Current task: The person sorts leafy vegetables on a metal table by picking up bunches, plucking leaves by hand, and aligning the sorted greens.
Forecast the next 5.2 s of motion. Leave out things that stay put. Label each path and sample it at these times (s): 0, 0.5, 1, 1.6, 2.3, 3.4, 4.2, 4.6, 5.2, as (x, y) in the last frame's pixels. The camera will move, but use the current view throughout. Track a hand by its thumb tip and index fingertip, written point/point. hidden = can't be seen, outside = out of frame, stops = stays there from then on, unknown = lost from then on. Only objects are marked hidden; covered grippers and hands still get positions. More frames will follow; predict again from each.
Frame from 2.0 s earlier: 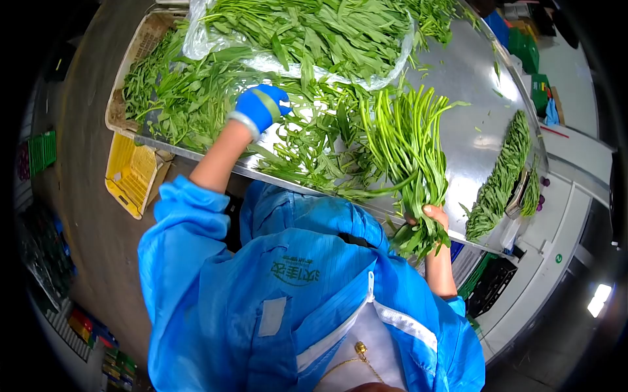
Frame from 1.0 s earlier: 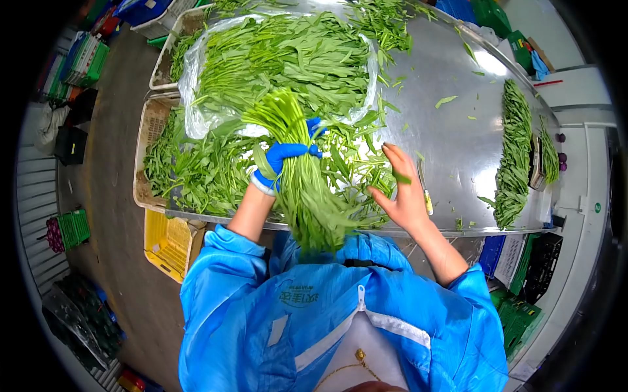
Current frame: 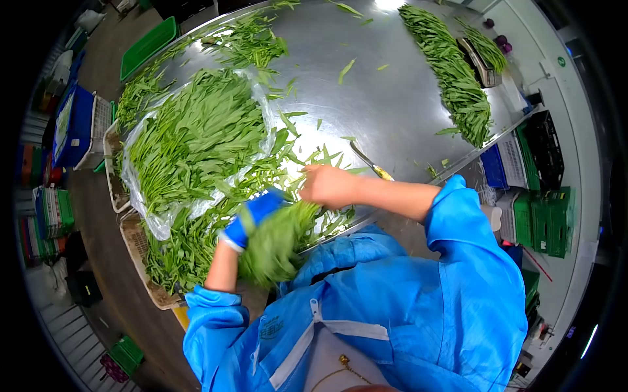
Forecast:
bunch of water spinach: (280, 233) (321, 162) (305, 166) (304, 166) (307, 161) (307, 158) (302, 161) (318, 162) (315, 171)
left hand: (271, 208)/(276, 199) (318, 219)/(323, 208) (312, 217)/(318, 197) (318, 206)/(319, 190) (319, 197)/(321, 188) (320, 197)/(319, 182) (320, 196)/(310, 171) (333, 206)/(332, 189) (324, 207)/(325, 194)
right hand: (321, 203)/(311, 199) (318, 186)/(315, 180) (316, 204)/(312, 194) (328, 194)/(329, 191) (350, 175)/(351, 173) (380, 148)/(384, 148) (365, 151)/(374, 149) (330, 192)/(334, 197) (327, 207)/(326, 185)

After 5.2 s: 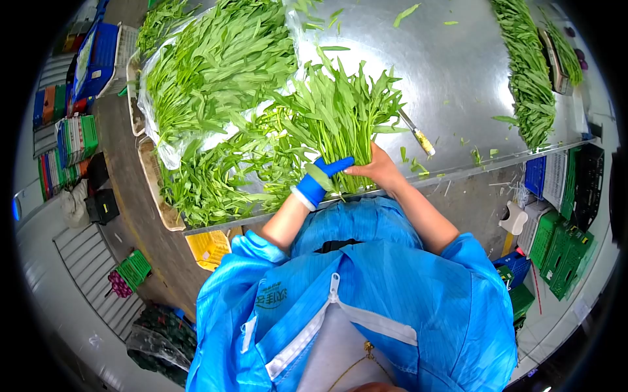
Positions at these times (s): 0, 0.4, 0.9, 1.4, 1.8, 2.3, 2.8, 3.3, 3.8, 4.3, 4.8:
bunch of water spinach: (343, 122) (345, 125) (347, 126) (346, 123) (343, 119) (345, 120) (345, 110) (349, 117) (379, 106) (351, 115) (355, 93)
left hand: (344, 166)/(350, 152) (332, 172)/(339, 160) (339, 171)/(346, 151) (338, 171)/(346, 161) (298, 171)/(314, 150) (304, 169)/(307, 135) (349, 174)/(347, 145) (312, 140)/(317, 132) (307, 144)/(307, 122) (303, 137)/(301, 125) (331, 161)/(325, 130)
right hand: (346, 171)/(353, 142) (366, 164)/(363, 145) (359, 165)/(361, 148) (364, 166)/(359, 150) (393, 147)/(389, 138) (387, 148)/(385, 139) (343, 154)/(349, 140) (350, 174)/(347, 162) (359, 151)/(360, 139) (347, 174)/(349, 155) (344, 159)/(345, 144)

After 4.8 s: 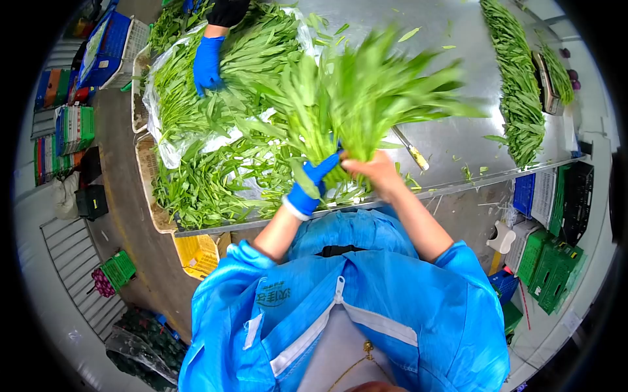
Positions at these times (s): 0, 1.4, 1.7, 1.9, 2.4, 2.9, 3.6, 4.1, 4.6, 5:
bunch of water spinach: (358, 108) (359, 122) (338, 120) (354, 141) (453, 124) (478, 111) (526, 126) stops
pile of loose plucked leaves: (208, 189) (208, 189) (208, 189) (208, 189) (208, 189) (208, 189) (208, 189) (264, 171) (237, 182) (204, 197)
left hand: (334, 168)/(329, 139) (270, 171)/(280, 143) (324, 183)/(329, 164) (364, 171)/(366, 167) (466, 144)/(486, 124) (501, 123)/(507, 103) (440, 114)/(445, 95) (354, 109)/(343, 97) (290, 166)/(284, 147) (205, 193)/(201, 176)
right hand: (346, 166)/(347, 153) (364, 161)/(367, 146) (325, 191)/(326, 166) (364, 190)/(359, 164) (480, 166)/(473, 158) (510, 119)/(512, 99) (551, 111)/(550, 96) (482, 144)/(479, 133) (417, 163)/(409, 152) (278, 129)/(264, 118)

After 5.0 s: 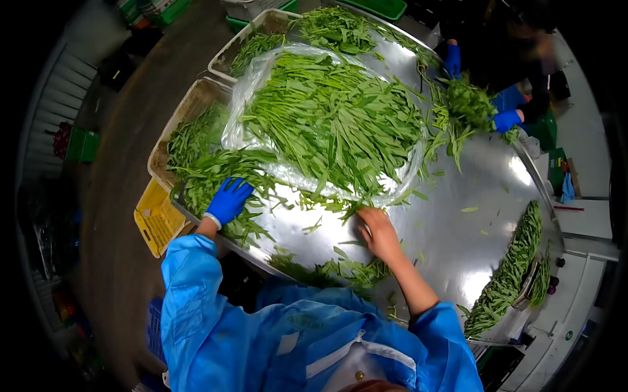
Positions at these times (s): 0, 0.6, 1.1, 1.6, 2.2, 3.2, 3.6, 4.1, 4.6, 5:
bunch of water spinach: hidden (353, 103) (347, 96) (349, 114) (346, 157) (348, 240) (348, 252) (333, 282) (330, 289) (320, 292)
small knife with a yellowish handle: (412, 284) (411, 285) (410, 285) (410, 285) (410, 285) (420, 276) (410, 284) (374, 289) (361, 271) (374, 290)
pile of loose plucked leaves: (216, 186) (190, 150) stops
left hand: (241, 203)/(251, 187) (226, 141)/(228, 131) (319, 124)/(322, 116) (335, 107)/(338, 101) (345, 152)/(351, 123) (310, 209)/(317, 180) (325, 205)/(338, 190) (353, 266)/(359, 247) (350, 277)/(354, 262) (337, 271)/(342, 252)
right hand: (363, 229)/(362, 213) (331, 109)/(337, 84) (343, 103)/(346, 78) (350, 100)/(356, 88) (357, 212)/(354, 168) (414, 284)/(432, 270) (410, 295)/(417, 290) (386, 305)/(391, 296) (366, 284)/(373, 280) (374, 296)/(377, 289)

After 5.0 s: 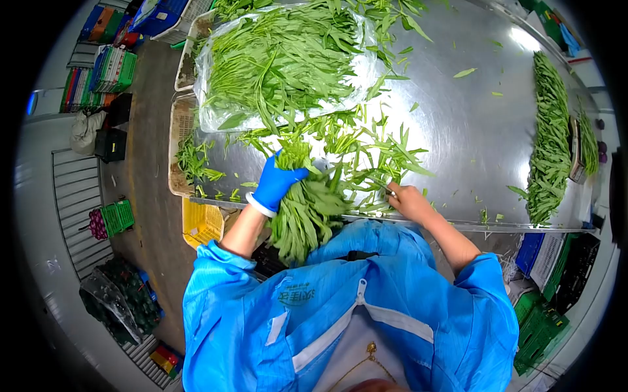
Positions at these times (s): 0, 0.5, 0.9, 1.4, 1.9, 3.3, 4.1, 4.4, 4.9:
bunch of water spinach: (302, 201) (366, 153) (385, 183) (376, 167) (367, 154) (373, 165) (382, 171) (371, 190) (366, 197)
small knife with a yellowish handle: (387, 189) (443, 177) stops
left hand: (308, 172)/(307, 153) (337, 143)/(337, 129) (353, 149)/(358, 137) (348, 140)/(357, 130) (294, 147)/(323, 119) (333, 151)/(337, 135) (282, 134)/(291, 126) (350, 161)/(361, 149) (331, 164)/(346, 146)
right hand: (391, 196)/(392, 187) (458, 131)/(461, 113) (421, 187)/(405, 175) (398, 214)/(396, 169) (397, 206)/(397, 166) (429, 196)/(421, 152) (432, 210)/(425, 167) (426, 210)/(407, 170) (426, 220)/(408, 178)

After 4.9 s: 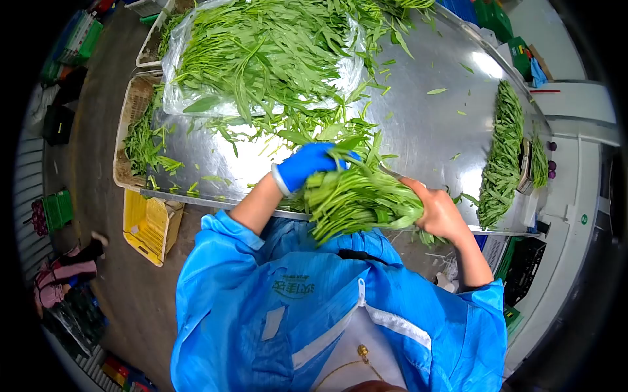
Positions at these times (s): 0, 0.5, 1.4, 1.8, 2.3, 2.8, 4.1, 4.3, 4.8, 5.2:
bunch of water spinach: (363, 196) (375, 185) (397, 181) (388, 174) (385, 177) (387, 185) (368, 204) (368, 201) (377, 207) (392, 193)
left hand: (329, 161)/(341, 144) (287, 140)/(292, 124) (281, 128)/(283, 119) (361, 168)/(359, 160) (352, 165)/(347, 156) (364, 168)/(380, 149) (352, 172)/(357, 163) (329, 153)/(333, 149) (314, 142)/(319, 130) (308, 133)/(311, 125)
right hand: (419, 219)/(406, 180) (423, 220)/(421, 180) (418, 221)/(418, 192) (404, 219)/(407, 188) (403, 221)/(403, 191) (399, 222)/(401, 190) (403, 235)/(405, 200) (408, 238)/(409, 203) (412, 244)/(412, 206) (411, 237)/(409, 208)

